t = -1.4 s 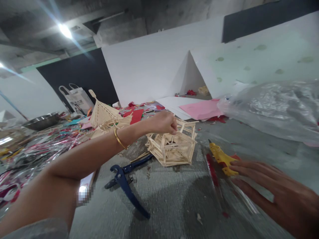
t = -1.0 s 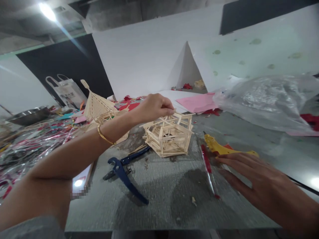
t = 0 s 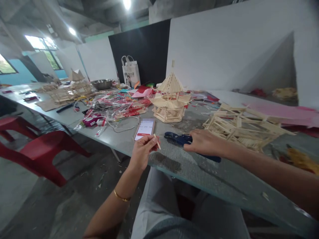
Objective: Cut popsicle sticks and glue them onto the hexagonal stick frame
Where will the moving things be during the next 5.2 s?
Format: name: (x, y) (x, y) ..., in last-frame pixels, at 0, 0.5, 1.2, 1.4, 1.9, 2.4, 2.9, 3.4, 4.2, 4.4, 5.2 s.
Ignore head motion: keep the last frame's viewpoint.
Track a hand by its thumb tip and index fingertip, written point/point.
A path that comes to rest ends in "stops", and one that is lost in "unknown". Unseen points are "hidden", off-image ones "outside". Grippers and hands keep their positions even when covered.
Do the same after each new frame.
blue-handled cutter: (188, 141) (199, 142) (208, 144) (215, 143) (218, 143) (216, 147) (212, 149) (211, 153) stops
short wooden stick piece: (158, 142) (171, 143) (178, 138) (176, 133) (196, 140) (197, 153) (181, 132) (184, 135) (183, 137) (183, 137) (185, 137)
left hand: (159, 138)/(159, 139) (175, 138)/(174, 142) (181, 134)/(177, 137) (180, 129)/(176, 132) (199, 138)/(195, 140) (195, 155)/(191, 154) (179, 135)/(181, 136) (181, 139)/(183, 139) (181, 140)/(183, 140) stops
right hand: (185, 145)/(192, 146) (203, 145)/(193, 146) (202, 146)/(201, 146) (201, 143)/(202, 147) (202, 149)/(200, 146) (205, 151)/(201, 149) (206, 152)/(207, 154) (207, 157)/(206, 157) (208, 159)/(207, 157) (208, 159)/(206, 157) (208, 159)/(209, 159)

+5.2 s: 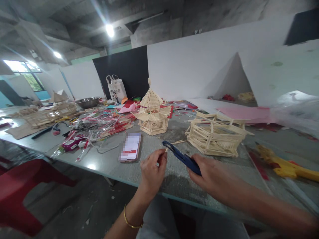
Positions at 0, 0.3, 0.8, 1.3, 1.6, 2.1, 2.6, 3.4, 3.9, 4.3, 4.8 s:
blue-handled cutter: (192, 165) (189, 157) (191, 157) (190, 149) (196, 155) (196, 152) (200, 156) (201, 155) (201, 154) stops
short wooden stick piece: (166, 150) (166, 146) (169, 143) (169, 141) (170, 140) (170, 139) (170, 137) stops
left hand: (163, 155)/(166, 152) (164, 149)/(166, 150) (166, 147)/(167, 149) (166, 145)/(168, 145) (163, 140)/(164, 141) (168, 139)/(169, 147) (167, 139)/(169, 142) (167, 139)/(168, 140) (167, 140)/(167, 141) (164, 142)/(166, 142) (168, 143)/(169, 142)
right hand: (190, 169)/(191, 169) (185, 160)/(192, 167) (184, 160)/(195, 171) (186, 156)/(197, 162) (186, 158)/(191, 162) (188, 157)/(201, 166) (190, 160)/(199, 165) (191, 159)/(202, 167) (190, 158)/(202, 165) (193, 157)/(202, 165) (190, 159)/(199, 162)

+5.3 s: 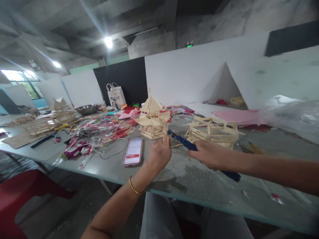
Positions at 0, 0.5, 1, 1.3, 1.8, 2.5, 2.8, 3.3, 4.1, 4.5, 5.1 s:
blue-handled cutter: (193, 148) (195, 148) (199, 149) (197, 149) (191, 147) (188, 149) (190, 149) (179, 149) (181, 149) (186, 155) (188, 154)
short wooden stick piece: (169, 137) (170, 137) (171, 138) (170, 137) (167, 137) hidden hidden hidden hidden (165, 145) (166, 144)
left hand: (166, 142)/(168, 143) (169, 141)/(171, 142) (167, 144)/(173, 140) (167, 143)/(173, 144) (163, 143)/(166, 142) (163, 147)/(165, 147) (162, 147)/(164, 145) (158, 147)/(159, 147) (160, 146)/(160, 149) (165, 148)/(165, 151) (167, 147)/(169, 153)
right hand: (190, 152)/(198, 159) (192, 153)/(194, 152) (197, 152)/(197, 152) (193, 152)/(198, 154) (187, 150)/(193, 155) (184, 153)/(191, 159) (178, 152)/(193, 161) (170, 153)/(186, 158) (171, 148)/(186, 160) (175, 149)/(190, 164) (179, 155)/(190, 164)

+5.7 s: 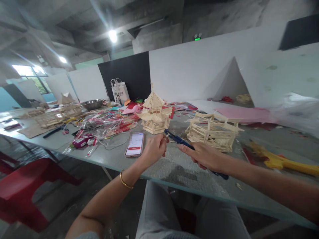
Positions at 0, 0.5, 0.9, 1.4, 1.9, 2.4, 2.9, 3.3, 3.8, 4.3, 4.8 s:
blue-handled cutter: (188, 147) (185, 143) (181, 147) (183, 147) (186, 147) (187, 148) (185, 143) (184, 140) (185, 141) (185, 139) (174, 153)
short wooden stick piece: (166, 136) (167, 134) (161, 135) (163, 138) (164, 134) (164, 138) (164, 136) (164, 135) (165, 134) (166, 133) (156, 134)
left hand: (164, 140)/(168, 144) (165, 137)/(169, 142) (161, 139)/(163, 144) (160, 143)/(161, 145) (162, 139)/(164, 141) (164, 139)/(167, 142) (164, 137)/(166, 138) (165, 135)/(165, 138) (167, 136)/(167, 141) (168, 135)/(167, 140) (159, 137)/(158, 143)
right hand: (178, 144)/(193, 159) (175, 142)/(188, 154) (171, 142)/(182, 158) (174, 146)/(188, 160) (174, 140)/(186, 155) (175, 144)/(190, 159) (173, 140)/(188, 153) (174, 142)/(184, 146) (176, 143)/(187, 144) (175, 141)/(188, 146) (168, 158)/(177, 152)

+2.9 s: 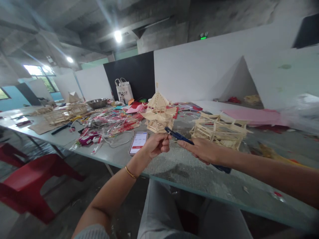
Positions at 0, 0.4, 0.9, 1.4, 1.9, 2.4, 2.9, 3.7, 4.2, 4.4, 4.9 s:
blue-handled cutter: (190, 143) (189, 141) (190, 141) (190, 140) (178, 153) stops
yellow hot glue gun: (275, 155) (275, 155) (275, 155) (275, 155) (275, 155) (284, 156) (289, 157) (318, 148) outside outside hidden
short wooden stick piece: (169, 136) (169, 135) (170, 134) (171, 133) (161, 134) (190, 128) (231, 115) (229, 113) stops
left hand: (169, 137)/(170, 139) (170, 135)/(170, 138) (172, 136)/(172, 141) (173, 135)/(172, 140) (164, 137)/(163, 143) (193, 130)/(190, 130) (230, 122)/(229, 123) (227, 125)/(225, 127) stops
right hand: (178, 141)/(194, 154) (179, 142)/(189, 147) (181, 144)/(192, 145) (180, 141)/(193, 147) (172, 158)/(181, 153) (268, 159)/(254, 154) (290, 163)/(281, 160) outside/(310, 153) outside/(311, 147) outside/(311, 145) unknown

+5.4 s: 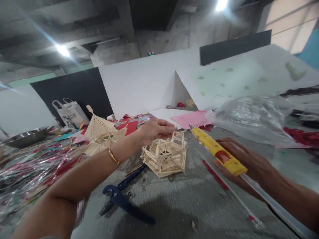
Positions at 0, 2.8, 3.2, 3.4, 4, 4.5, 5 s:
short wooden stick piece: (174, 133) (164, 129) (166, 131) (164, 128) (164, 128) (164, 128) hidden
left hand: (176, 130)/(175, 131) (167, 127)/(166, 129) (164, 137)/(167, 139) (163, 139)/(166, 142) (164, 139)/(166, 143) stops

